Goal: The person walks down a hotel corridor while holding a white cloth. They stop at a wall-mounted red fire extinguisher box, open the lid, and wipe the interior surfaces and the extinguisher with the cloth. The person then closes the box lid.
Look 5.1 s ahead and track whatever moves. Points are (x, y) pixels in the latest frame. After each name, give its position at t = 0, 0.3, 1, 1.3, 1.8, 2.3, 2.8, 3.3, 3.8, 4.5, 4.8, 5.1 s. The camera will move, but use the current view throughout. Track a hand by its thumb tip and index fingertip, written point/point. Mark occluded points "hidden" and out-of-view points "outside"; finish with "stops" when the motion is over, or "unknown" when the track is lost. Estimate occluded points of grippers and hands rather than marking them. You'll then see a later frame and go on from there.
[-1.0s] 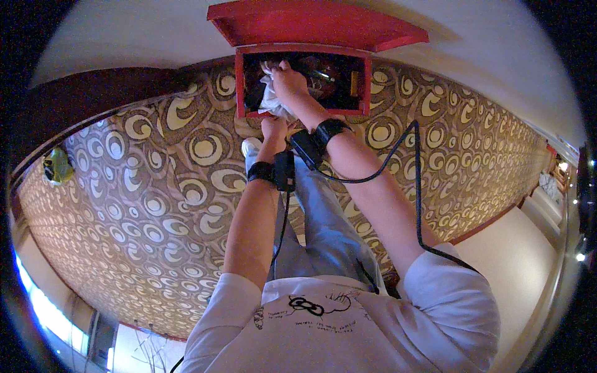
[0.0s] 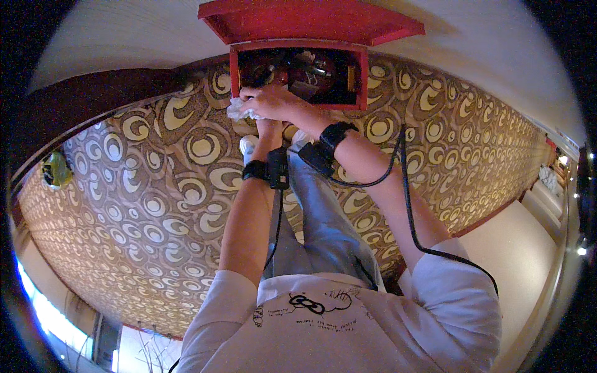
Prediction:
white cloth: (239, 109) (269, 94) (358, 92) (416, 74) (362, 66) (280, 35) (252, 48) (290, 46) (314, 48) (353, 66) (354, 68) (356, 80)
left hand: (283, 112)/(281, 106) (284, 121)/(280, 114) (261, 125)/(264, 116) (186, 69)/(188, 66) (192, 49)/(191, 50) (252, 105)/(231, 89) (257, 110)/(230, 86) (256, 112)/(227, 86) (251, 111)/(222, 87) (251, 109)/(220, 84) stops
right hand: (251, 109)/(244, 109) (277, 88)/(265, 82) (374, 88)/(382, 74) (436, 45)/(430, 49) (381, 45)/(385, 43) (246, 58)/(242, 53) (256, 55)/(249, 49) (294, 53)/(286, 45) (317, 52)/(311, 46) (359, 59)/(348, 49) (357, 57)/(353, 50) (363, 73)/(359, 64)

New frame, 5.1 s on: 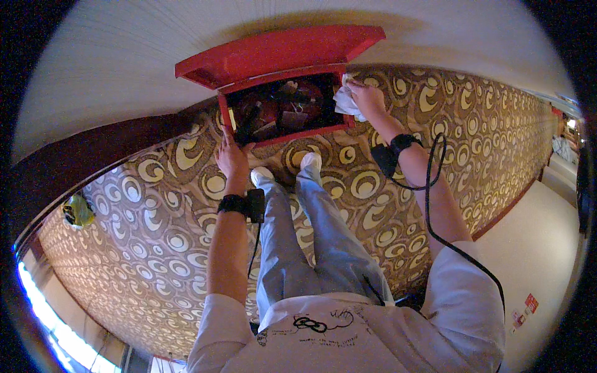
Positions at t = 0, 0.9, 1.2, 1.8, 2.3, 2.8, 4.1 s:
white cloth: (347, 101) (403, 97) (400, 65) (383, 74) (386, 130) (370, 145) (359, 147)
red extinguisher box lid with yellow label: (281, 51) (281, 51) (286, 51) (284, 56) (292, 91) (292, 103) (287, 106)
left hand: (252, 145)/(220, 125) (201, 110)/(198, 106) (179, 65)/(188, 71) (192, 73)/(188, 85) (210, 137)/(200, 136) (221, 153)/(218, 148) (226, 153)/(226, 150)
right hand: (352, 92)/(347, 85) (420, 71)/(400, 70) (422, 39)/(399, 32) (384, 41)/(371, 41) (381, 105)/(383, 104) (370, 126)/(371, 119) (355, 131)/(359, 124)

